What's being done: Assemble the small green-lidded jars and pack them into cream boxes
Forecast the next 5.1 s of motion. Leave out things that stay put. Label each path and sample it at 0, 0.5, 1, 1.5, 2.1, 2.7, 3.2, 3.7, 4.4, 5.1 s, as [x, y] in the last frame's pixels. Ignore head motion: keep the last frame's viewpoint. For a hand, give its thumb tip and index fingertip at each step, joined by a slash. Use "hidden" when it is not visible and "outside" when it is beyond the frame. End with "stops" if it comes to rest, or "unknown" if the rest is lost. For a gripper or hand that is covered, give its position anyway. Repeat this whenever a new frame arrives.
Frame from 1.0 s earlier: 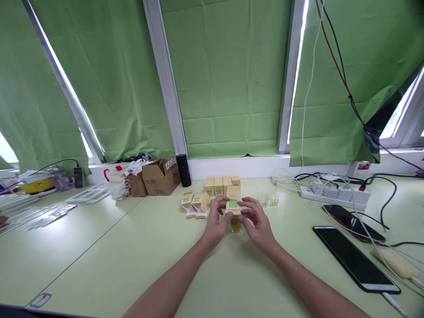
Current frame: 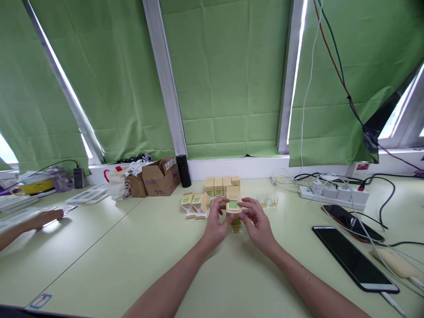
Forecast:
cream cardboard box with green label: [233, 207] [233, 208] [231, 204] [230, 200] [221, 204] [228, 217] [228, 218] [230, 220] [232, 222] [236, 227]
small jar with green lid: [236, 224] [236, 224] [236, 224] [236, 224] [234, 223] [243, 218] [244, 218] [244, 218] [247, 211] [241, 204]
left hand: [234, 212]/[229, 202] [233, 211]/[229, 203] [232, 212]/[228, 201] [228, 208]/[224, 197] [223, 205]/[215, 198] [227, 222]/[223, 208] [222, 208]/[222, 206] [222, 210]/[223, 201] [220, 218]/[225, 203] [224, 222]/[230, 206]
right hand: [241, 213]/[238, 206] [241, 213]/[238, 207] [237, 216]/[235, 204] [236, 223]/[233, 203] [239, 224]/[232, 205] [248, 222]/[243, 211] [249, 222]/[245, 213] [249, 222]/[245, 212] [250, 214]/[248, 207] [244, 209]/[244, 198]

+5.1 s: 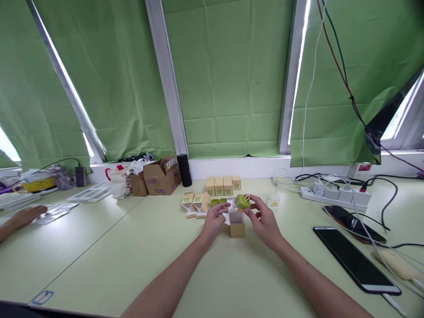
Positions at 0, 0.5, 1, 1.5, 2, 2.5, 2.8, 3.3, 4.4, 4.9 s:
small jar with green lid: [242, 204] [241, 208] [238, 213] [236, 218] [237, 221] stops
left hand: [225, 221]/[231, 206] [224, 222]/[231, 206] [224, 221]/[231, 206] [224, 221]/[231, 207] [225, 222]/[232, 207] [225, 222]/[232, 207] [225, 222]/[232, 207] [225, 214]/[231, 207] [235, 215]/[232, 207] [235, 218]/[231, 208]
right hand: [245, 208]/[245, 197] [245, 212]/[243, 201] [244, 219]/[239, 208] [241, 221]/[237, 216] [240, 216]/[236, 219] [239, 217]/[233, 220] [240, 216]/[235, 221] [251, 213]/[247, 205] stops

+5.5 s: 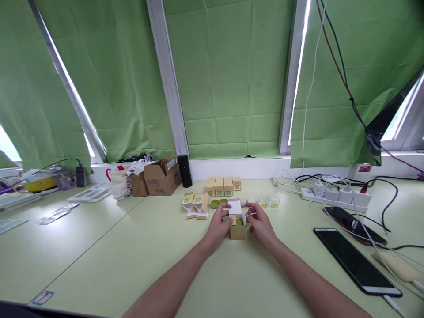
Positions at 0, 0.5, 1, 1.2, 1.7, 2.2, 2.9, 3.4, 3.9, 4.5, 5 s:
right hand: [246, 215]/[245, 207] [240, 215]/[243, 209] [240, 217]/[242, 209] [240, 217]/[241, 209] [240, 216]/[241, 209] [241, 216]/[242, 209] [244, 219]/[242, 217] [245, 221]/[243, 223] [246, 223]/[244, 225] [244, 219]/[243, 216] [244, 222]/[242, 216]

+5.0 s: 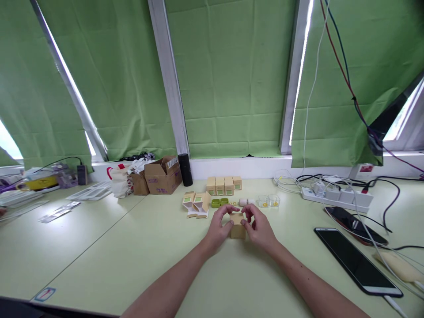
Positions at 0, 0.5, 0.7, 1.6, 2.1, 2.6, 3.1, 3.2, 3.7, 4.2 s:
cream cardboard box with green label: [238, 227] [238, 227] [237, 227] [236, 223] [240, 218] [240, 218] [240, 218] [240, 218] [239, 219] [245, 185]
left hand: [233, 223]/[237, 212] [233, 225]/[238, 211] [232, 225]/[238, 211] [229, 218]/[234, 208] [226, 212]/[230, 207] [224, 213]/[229, 209] [223, 218]/[229, 216] stops
right hand: [244, 221]/[242, 215] [244, 222]/[242, 215] [244, 222]/[241, 214] [243, 225]/[242, 209] [251, 218]/[247, 207] [254, 224]/[249, 222] [252, 230]/[244, 210] [250, 230]/[242, 209] [246, 225]/[241, 212] [248, 189]/[248, 179]

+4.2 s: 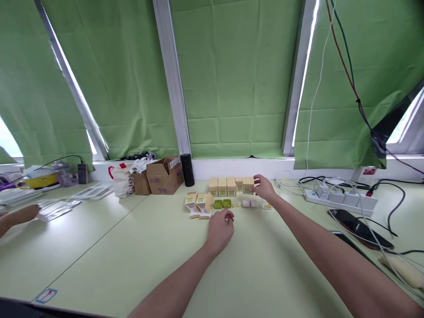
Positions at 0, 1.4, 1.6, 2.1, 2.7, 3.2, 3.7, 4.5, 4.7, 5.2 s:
green square jar lid: [227, 203] [227, 203] [227, 203] [227, 203] [227, 203] [228, 203] [229, 208] [243, 214] stops
left hand: [228, 221]/[234, 220] [229, 222]/[236, 220] [230, 222]/[236, 220] [230, 223]/[236, 221] [224, 215]/[228, 213] [223, 210]/[225, 206] [225, 213]/[227, 213] [235, 223]/[238, 218] [232, 221]/[235, 210] [234, 221]/[239, 210]
right hand: [252, 190]/[251, 180] [247, 197]/[243, 193] [247, 196]/[243, 191] [249, 199]/[244, 191] [248, 228]/[237, 222] [245, 231]/[236, 223] [245, 231]/[237, 223] [246, 222]/[245, 202] [246, 220]/[246, 198] [248, 220]/[248, 204]

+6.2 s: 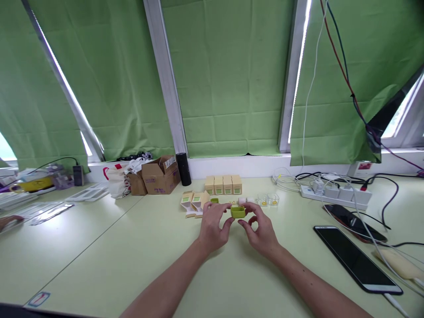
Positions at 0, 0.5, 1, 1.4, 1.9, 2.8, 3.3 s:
green square jar lid: [238, 212] [237, 211] [237, 211] [239, 210] [237, 214] [223, 206] [223, 205]
left hand: [230, 218]/[232, 208] [232, 215]/[232, 216] [230, 214]/[231, 225] [231, 217]/[231, 211] [231, 222]/[239, 206] [222, 211]/[221, 200] [222, 212]/[222, 199]
right hand: [242, 219]/[242, 206] [241, 220]/[239, 204] [238, 221]/[237, 207] [240, 219]/[238, 207] [240, 222]/[235, 209] [242, 221]/[235, 213] [236, 210]/[233, 211]

